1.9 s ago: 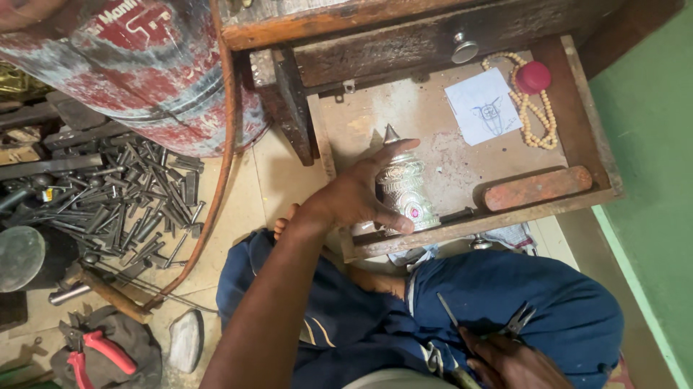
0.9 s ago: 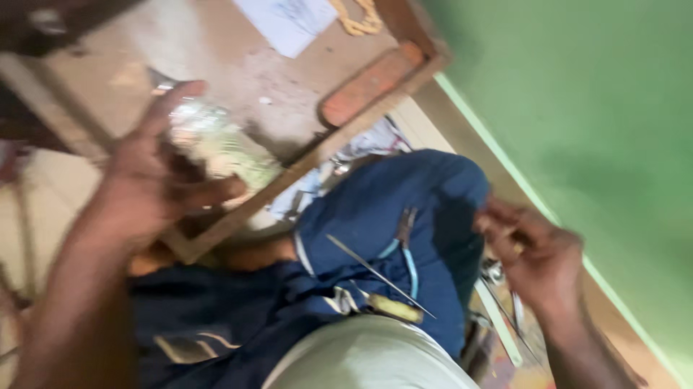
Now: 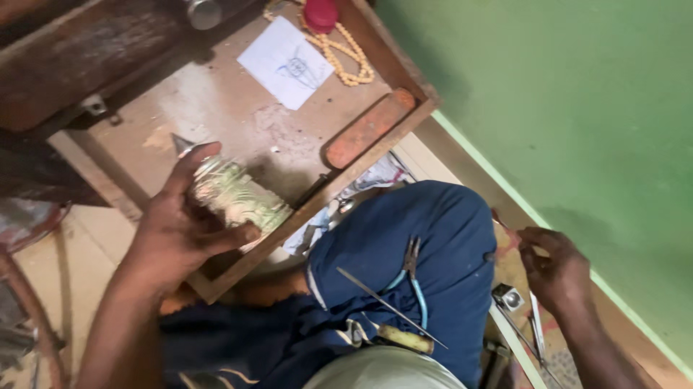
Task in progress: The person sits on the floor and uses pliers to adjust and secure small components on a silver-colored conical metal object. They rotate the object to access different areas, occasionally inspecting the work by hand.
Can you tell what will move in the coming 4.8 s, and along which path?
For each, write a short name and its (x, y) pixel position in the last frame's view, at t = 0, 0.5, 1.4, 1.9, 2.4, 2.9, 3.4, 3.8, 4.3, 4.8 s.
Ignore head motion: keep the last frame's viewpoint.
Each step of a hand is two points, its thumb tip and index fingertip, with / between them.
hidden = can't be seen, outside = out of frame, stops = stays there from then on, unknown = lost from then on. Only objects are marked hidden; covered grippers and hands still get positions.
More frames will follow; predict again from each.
silver conical ornament: (234, 194) (234, 193) (231, 186) (234, 182) (243, 189) (248, 191) (245, 191) (241, 194) stops
small flat metal tool: hidden hidden (348, 264) (332, 245) (312, 222) (285, 192) (280, 192) (285, 191) (283, 204) (287, 201)
left hand: (256, 234)/(223, 147) (257, 233)/(222, 144) (263, 226)/(224, 135) (267, 220)/(223, 132) (270, 229)/(227, 142) (277, 231)/(232, 144) (276, 232)/(234, 144) (273, 233)/(228, 147) (272, 233)/(226, 147) (269, 237)/(225, 151)
right hand: (522, 245)/(522, 233) (483, 201)/(479, 186) (367, 306)/(362, 302) (411, 329)/(389, 319) (419, 253)/(409, 235) (302, 193)/(299, 164) (291, 195)/(289, 166) (301, 193)/(298, 168) (298, 208)/(296, 181) (303, 207)/(305, 180)

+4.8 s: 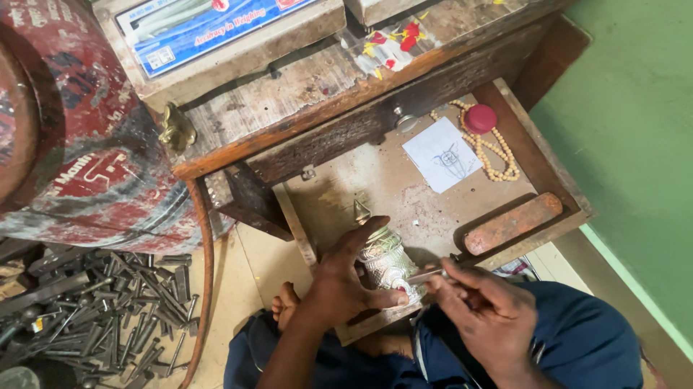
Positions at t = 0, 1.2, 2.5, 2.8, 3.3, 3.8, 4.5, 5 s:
silver conical ornament: (386, 261) (389, 257) (387, 259) (386, 258) (386, 259) (401, 237) (394, 261) (387, 245)
small flat metal tool: (427, 276) (464, 268) (430, 284) (425, 285) (424, 281) (452, 243) (472, 259) (459, 254)
left hand: (405, 303)/(381, 219) (409, 304)/(389, 214) (405, 302)/(382, 219) (404, 303)/(382, 218) (406, 303)/(382, 219) (398, 280)/(416, 193) (405, 309)/(344, 252) (352, 226)/(354, 216)
right hand: (440, 284)/(447, 261) (484, 270)/(487, 251) (442, 294)/(452, 276) (437, 295)/(450, 276) (439, 290)/(449, 271) (463, 233)/(458, 216) (485, 246)/(477, 230) (471, 244)/(468, 226)

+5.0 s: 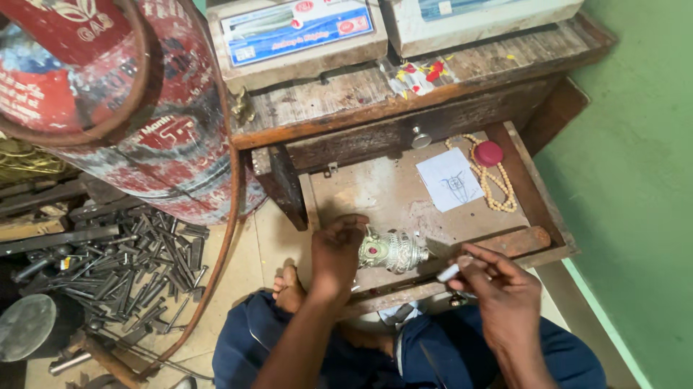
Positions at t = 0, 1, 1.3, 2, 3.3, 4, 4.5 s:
small flat metal tool: (454, 269) (392, 242) (381, 243) (376, 242) (377, 245) (378, 247) (385, 238)
left hand: (362, 228)/(365, 221) (385, 259)/(377, 235) (386, 263)/(381, 239) (385, 259)/(381, 231) stops
right hand: (465, 261)/(465, 245) (397, 247)/(398, 224) (390, 248)/(388, 227) (393, 253)/(378, 239) (394, 250)/(382, 233) (394, 256)/(381, 237) (398, 239)/(393, 217)

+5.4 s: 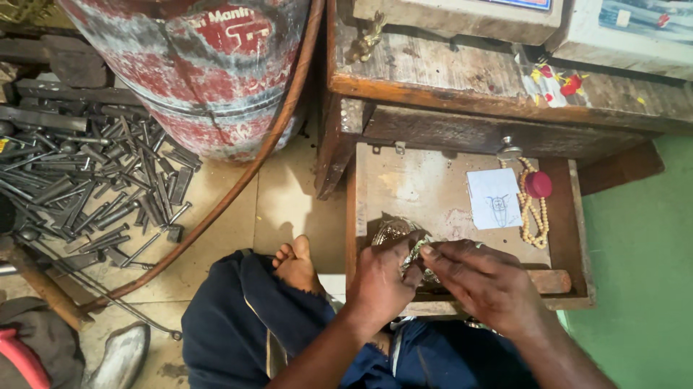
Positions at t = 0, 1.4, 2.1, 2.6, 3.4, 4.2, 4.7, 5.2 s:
small flat metal tool: (423, 250) (433, 251) (438, 255) (423, 254) (427, 254) (433, 249) (439, 249) (441, 252)
left hand: (417, 263)/(422, 229) (416, 265)/(412, 235) (402, 268)/(403, 248) (401, 264)/(403, 246) (402, 265)/(403, 246) (411, 263)/(408, 244) stops
right hand: (441, 275)/(430, 255) (442, 261)/(451, 240) (448, 264)/(456, 245) (430, 267)/(440, 247) (434, 264)/(447, 245) (438, 255)/(441, 234) (441, 258)/(451, 237) (445, 263)/(454, 243)

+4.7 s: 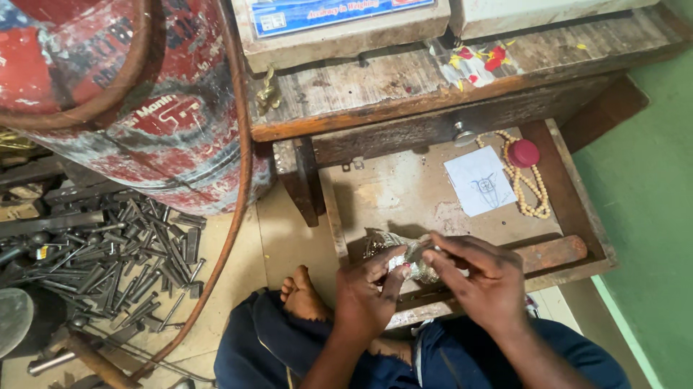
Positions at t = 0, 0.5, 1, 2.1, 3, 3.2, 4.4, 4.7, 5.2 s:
silver conical ornament: (403, 260) (405, 259) (405, 259) (399, 258) (413, 272) (414, 273) (427, 268) stops
small flat metal tool: (426, 249) (431, 250) (431, 251) (485, 290) (459, 244) (460, 245) (440, 248) (439, 250) (462, 240)
left hand: (408, 268)/(404, 247) (405, 269)/(401, 249) (406, 268)/(402, 249) (414, 222)/(437, 221) (437, 269)/(444, 234) (445, 274)/(444, 234) (442, 267)/(440, 242) (443, 266)/(440, 242) (449, 268)/(447, 235)
right hand: (431, 257)/(434, 233) (437, 260)/(441, 237) (438, 260)/(445, 240) (497, 295)/(507, 275) (469, 254)/(476, 232) (470, 256)/(476, 234) (452, 252)/(447, 231) (453, 260)/(446, 240) (472, 244)/(476, 221)

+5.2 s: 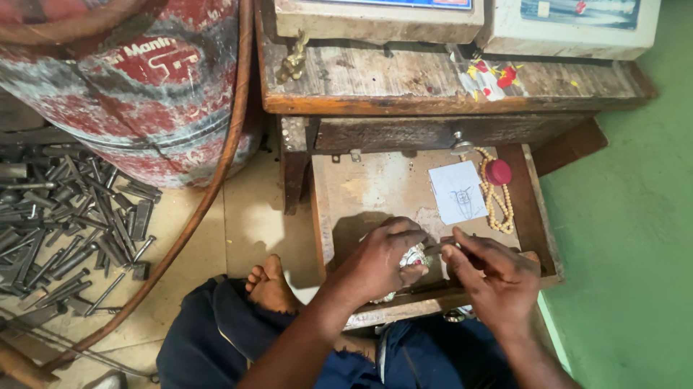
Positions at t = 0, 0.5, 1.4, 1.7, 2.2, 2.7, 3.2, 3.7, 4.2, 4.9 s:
silver conical ornament: (402, 268) (398, 270) (398, 269) (397, 269) (397, 269) (395, 270) (397, 270) (396, 268) (398, 267) (383, 267)
small flat metal tool: (441, 245) (433, 254) (423, 251) (433, 248) (436, 251) (437, 256) (426, 252) (424, 249) (424, 248) (455, 243)
left hand: (422, 271)/(425, 239) (420, 272)/(422, 241) (413, 269)/(415, 245) (419, 270)/(419, 241) (419, 271)/(424, 237) (416, 272)/(422, 238) (415, 271)/(412, 242) (414, 269)/(415, 244) (411, 270)/(416, 241) (411, 262)/(409, 226)
right hand: (450, 250)/(457, 229) (443, 261)/(449, 242) (429, 261)/(428, 242) (442, 252)/(448, 231) (444, 260)/(451, 240) (444, 264)/(452, 243) (434, 256)/(437, 235) (432, 258)/(434, 238) (433, 260)/(433, 240) (469, 247)/(477, 228)

